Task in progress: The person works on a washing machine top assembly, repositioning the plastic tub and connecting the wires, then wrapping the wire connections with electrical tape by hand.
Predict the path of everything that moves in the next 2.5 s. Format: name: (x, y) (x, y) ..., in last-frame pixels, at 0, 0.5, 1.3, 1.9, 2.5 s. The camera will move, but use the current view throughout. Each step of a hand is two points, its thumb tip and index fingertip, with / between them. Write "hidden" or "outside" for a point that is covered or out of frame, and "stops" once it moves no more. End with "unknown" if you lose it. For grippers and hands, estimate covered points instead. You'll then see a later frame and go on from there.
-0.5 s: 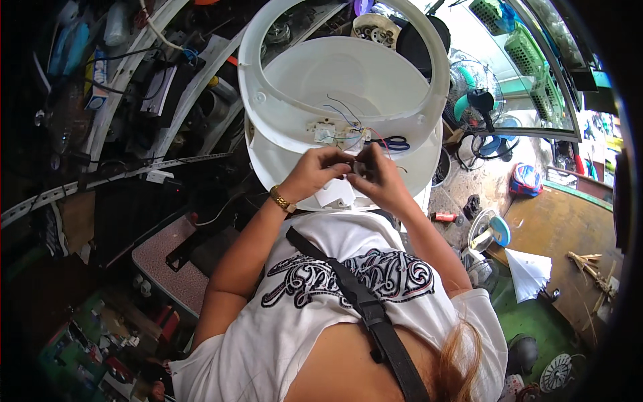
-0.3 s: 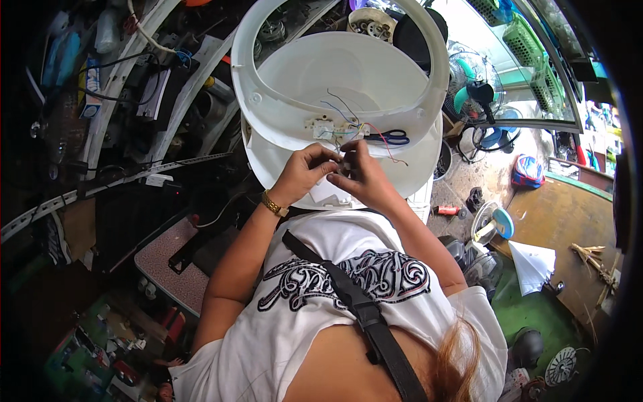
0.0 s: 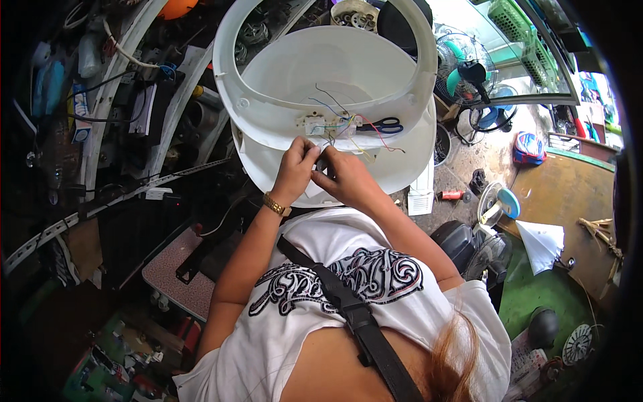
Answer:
thin colored wires: (330, 142) (333, 129) (330, 140) (326, 148) (329, 148)
black electrical tape roll: (323, 164) (337, 162) (362, 160) hidden hidden
left hand: (318, 146)/(317, 151) (327, 118)/(316, 126) (332, 149)/(322, 139) (320, 157)/(320, 155) (314, 175)/(318, 171)
right hand: (314, 176)/(325, 164) (317, 204)/(321, 190) (335, 134)/(340, 147) (331, 159)/(336, 154) (327, 177)/(332, 170)

